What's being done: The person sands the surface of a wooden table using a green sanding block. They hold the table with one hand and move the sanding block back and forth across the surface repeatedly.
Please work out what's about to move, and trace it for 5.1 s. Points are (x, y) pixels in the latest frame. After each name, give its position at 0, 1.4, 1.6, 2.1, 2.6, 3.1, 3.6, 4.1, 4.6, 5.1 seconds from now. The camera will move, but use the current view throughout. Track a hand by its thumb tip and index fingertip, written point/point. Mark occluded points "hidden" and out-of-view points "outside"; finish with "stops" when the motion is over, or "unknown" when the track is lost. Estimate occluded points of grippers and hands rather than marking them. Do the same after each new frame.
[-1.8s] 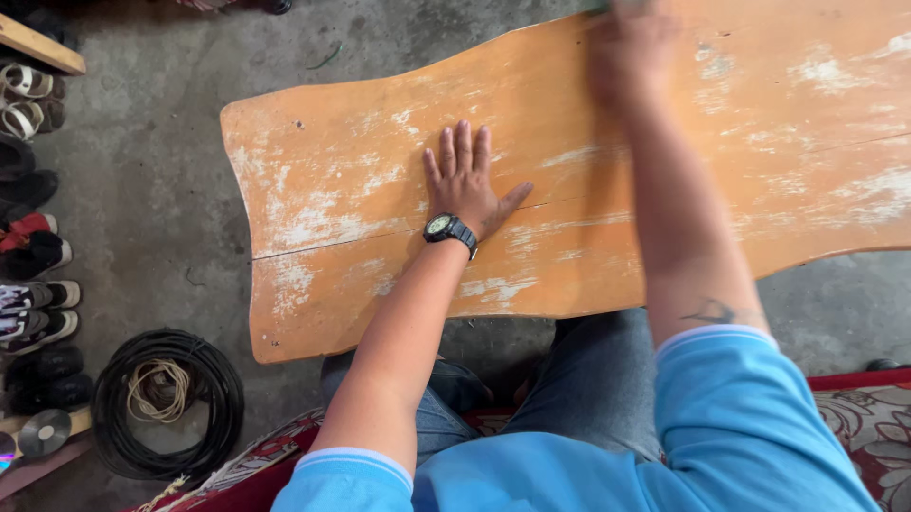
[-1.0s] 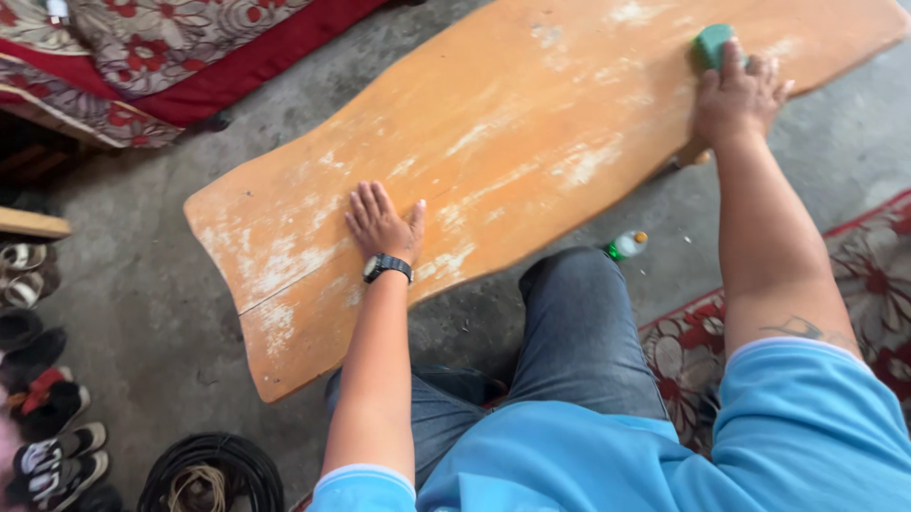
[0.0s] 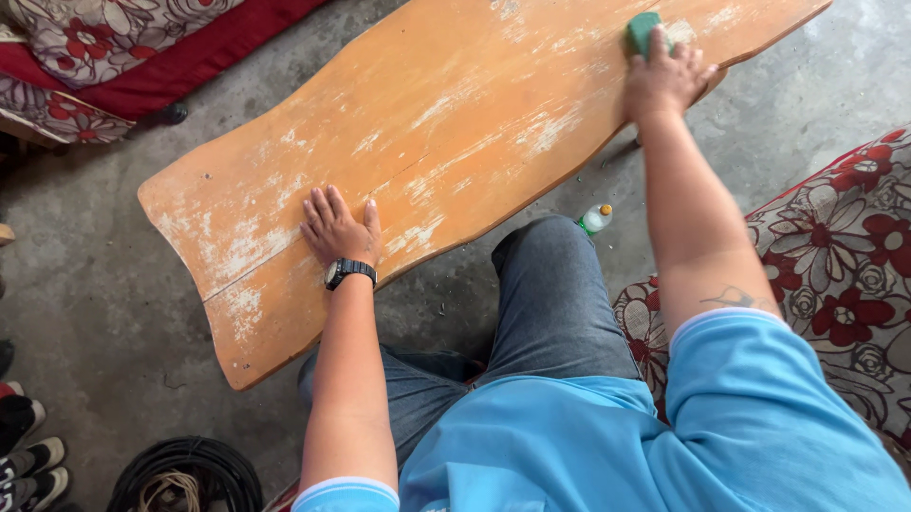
green sanding block: (646, 34) (431, 210) (507, 137) (439, 214) (611, 71) (569, 80) (418, 192) (538, 5) (359, 26) (366, 45)
left hand: (370, 204)/(327, 185) (360, 209)/(330, 186) (361, 207)/(332, 185) (363, 204)/(333, 182) (365, 203)/(335, 182) (366, 202)/(335, 181) (367, 198)/(335, 177) (370, 196)/(336, 175) stops
right hand: (638, 56)/(658, 19) (445, 223)/(433, 198) (518, 158)/(524, 142) (458, 235)/(450, 211) (612, 94)/(625, 68) (572, 106)/(579, 78) (436, 213)/(421, 184) (531, 19)/outside (349, 51)/(351, 36) (381, 64)/(376, 46)

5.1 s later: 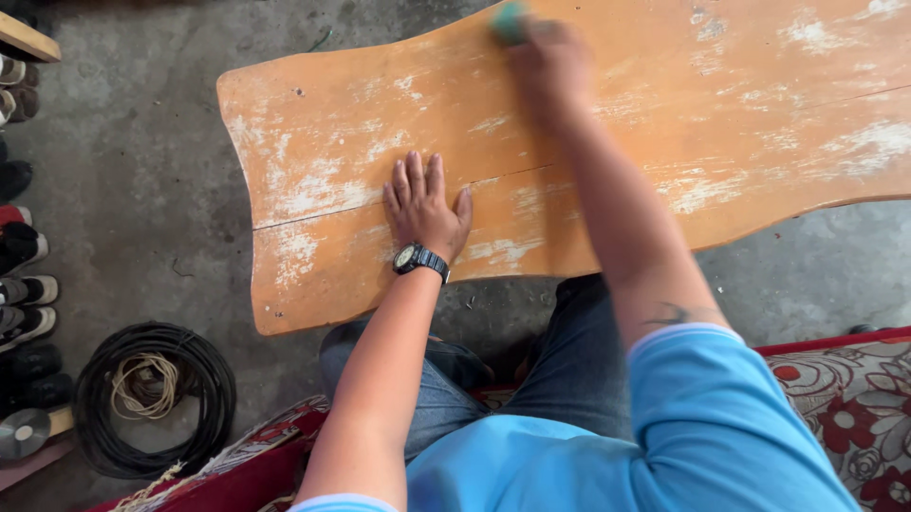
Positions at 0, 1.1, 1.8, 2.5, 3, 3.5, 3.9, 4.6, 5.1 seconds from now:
green sanding block: (511, 24) (541, 165) (565, 137) (514, 175) (526, 156) (552, 138) (593, 107) (605, 95) (681, 60)
left hand: (465, 193)/(432, 153) (460, 187)/(432, 153) (459, 184)/(433, 151) (461, 185)/(435, 152) (459, 186)/(436, 153) (455, 186)/(436, 151) (450, 182)/(435, 149) (446, 183)/(434, 152) (408, 211)/(369, 173)
right hand: (519, 52)/(521, 29) (543, 198)/(566, 158) (561, 176)/(588, 131) (524, 206)/(529, 165) (535, 188)/(544, 148) (557, 178)/(574, 136) (586, 138)/(611, 103) (596, 121)/(629, 92) (669, 93)/(697, 73)

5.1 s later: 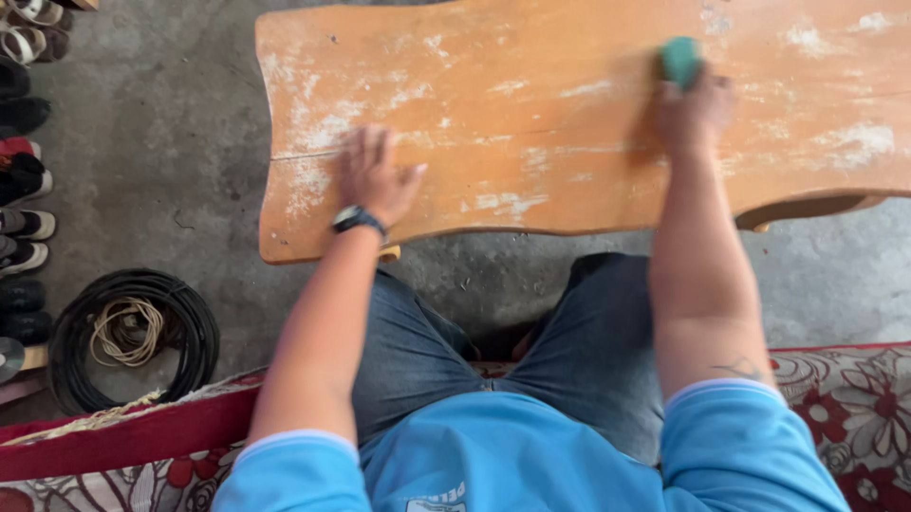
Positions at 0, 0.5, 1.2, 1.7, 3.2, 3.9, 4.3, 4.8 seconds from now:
green sanding block: (680, 63) (677, 11) (549, 36) (473, 181) (467, 160) (725, 138) (596, 156) (599, 156)
left hand: (419, 167)/(386, 128) (368, 180)/(326, 145) (355, 180)/(321, 146) (360, 180)/(327, 145) (353, 176)/(323, 144) stops
right hand: (667, 92)/(693, 77) (670, 35)/(691, 1) (552, 66)/(558, 28) (492, 205)/(477, 176) (474, 196)/(472, 154) (714, 156)/(736, 143) (575, 177)/(591, 157) (596, 185)/(606, 171)

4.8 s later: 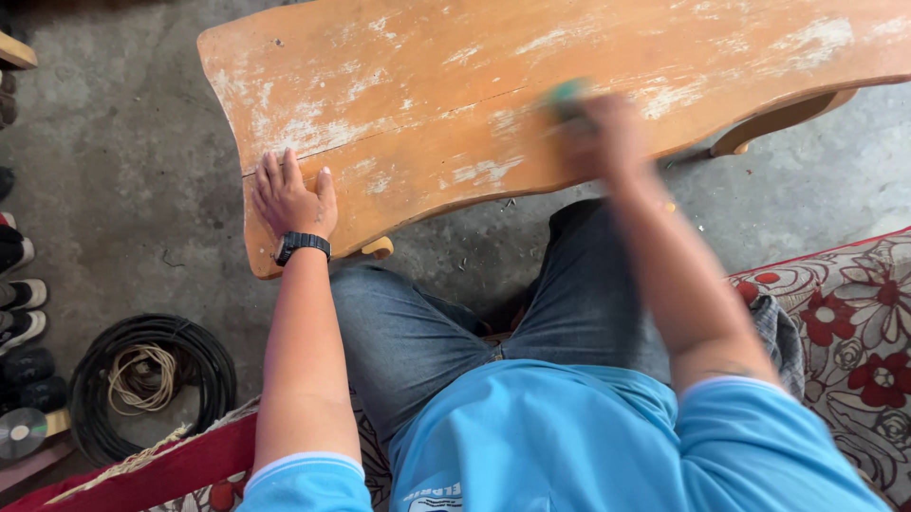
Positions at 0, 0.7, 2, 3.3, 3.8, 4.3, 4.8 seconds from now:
green sanding block: (569, 102) (391, 194) (317, 226) (328, 189) (337, 171) (502, 179) (303, 182)
left hand: (324, 174)/(287, 148) (332, 174)/(291, 149) (334, 246)/(306, 209) (342, 197)/(323, 178) (346, 174)/(329, 153) (506, 187)/(500, 160) (314, 186)/(287, 164)
right hand: (572, 132)/(579, 116) (400, 219)/(388, 188) (525, 116)/(542, 56) (526, 114)/(542, 58) (537, 112)/(547, 67) (546, 111)/(558, 66) (542, 108)/(556, 65)

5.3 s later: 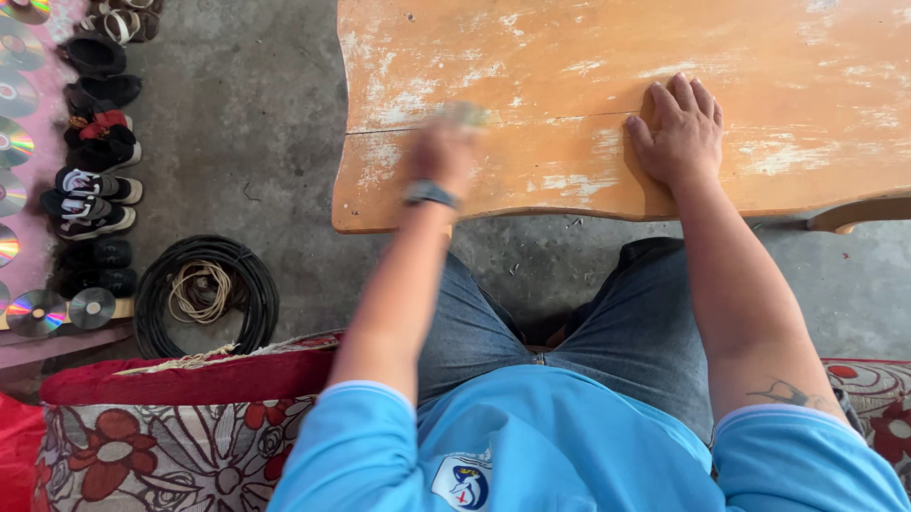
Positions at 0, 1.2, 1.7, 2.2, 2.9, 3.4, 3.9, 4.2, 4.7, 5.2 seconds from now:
green sanding block: (464, 118) (544, 182) (361, 158) (415, 156) (489, 189) (435, 39) (323, 23) outside outside outside
left hand: (472, 128)/(470, 109) (557, 197)/(556, 168) (370, 166)/(351, 142) (427, 163)/(420, 147) (499, 201)/(477, 133) (426, 188)/(384, 134) (418, 181)/(378, 130) (417, 183)/(378, 134) (423, 185)/(382, 135) (431, 176)/(390, 132)
right hand: (630, 123)/(653, 88) (636, 119)/(661, 87) (634, 113)/(661, 83) (635, 115)/(661, 85) (491, 205)/(490, 162) (431, 74)/(426, 48) (334, 41)/(326, 21) (342, 20)/(344, 7) outside (506, 21)/(513, 4)

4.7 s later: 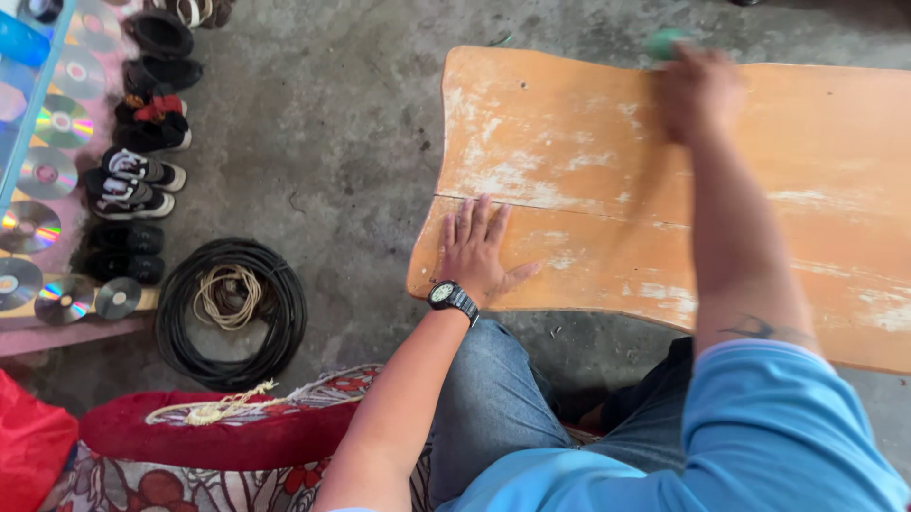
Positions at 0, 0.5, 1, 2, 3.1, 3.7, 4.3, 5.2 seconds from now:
green sanding block: (668, 46) (657, 74) (612, 87) outside (747, 332) (775, 287) (862, 326) outside
left hand: (537, 267)/(502, 202) (547, 258)/(509, 199) (553, 257)/(519, 201) (576, 271)/(547, 211) (690, 314)/(678, 256) (688, 307)/(681, 255) (680, 304)/(659, 241) (782, 339)/(785, 265)
right hand: (674, 70)/(675, 46) (646, 99)/(657, 82) (604, 116)/(613, 91) outside (749, 351)/(770, 331) (760, 308)/(771, 301) (852, 347)/(864, 329) outside

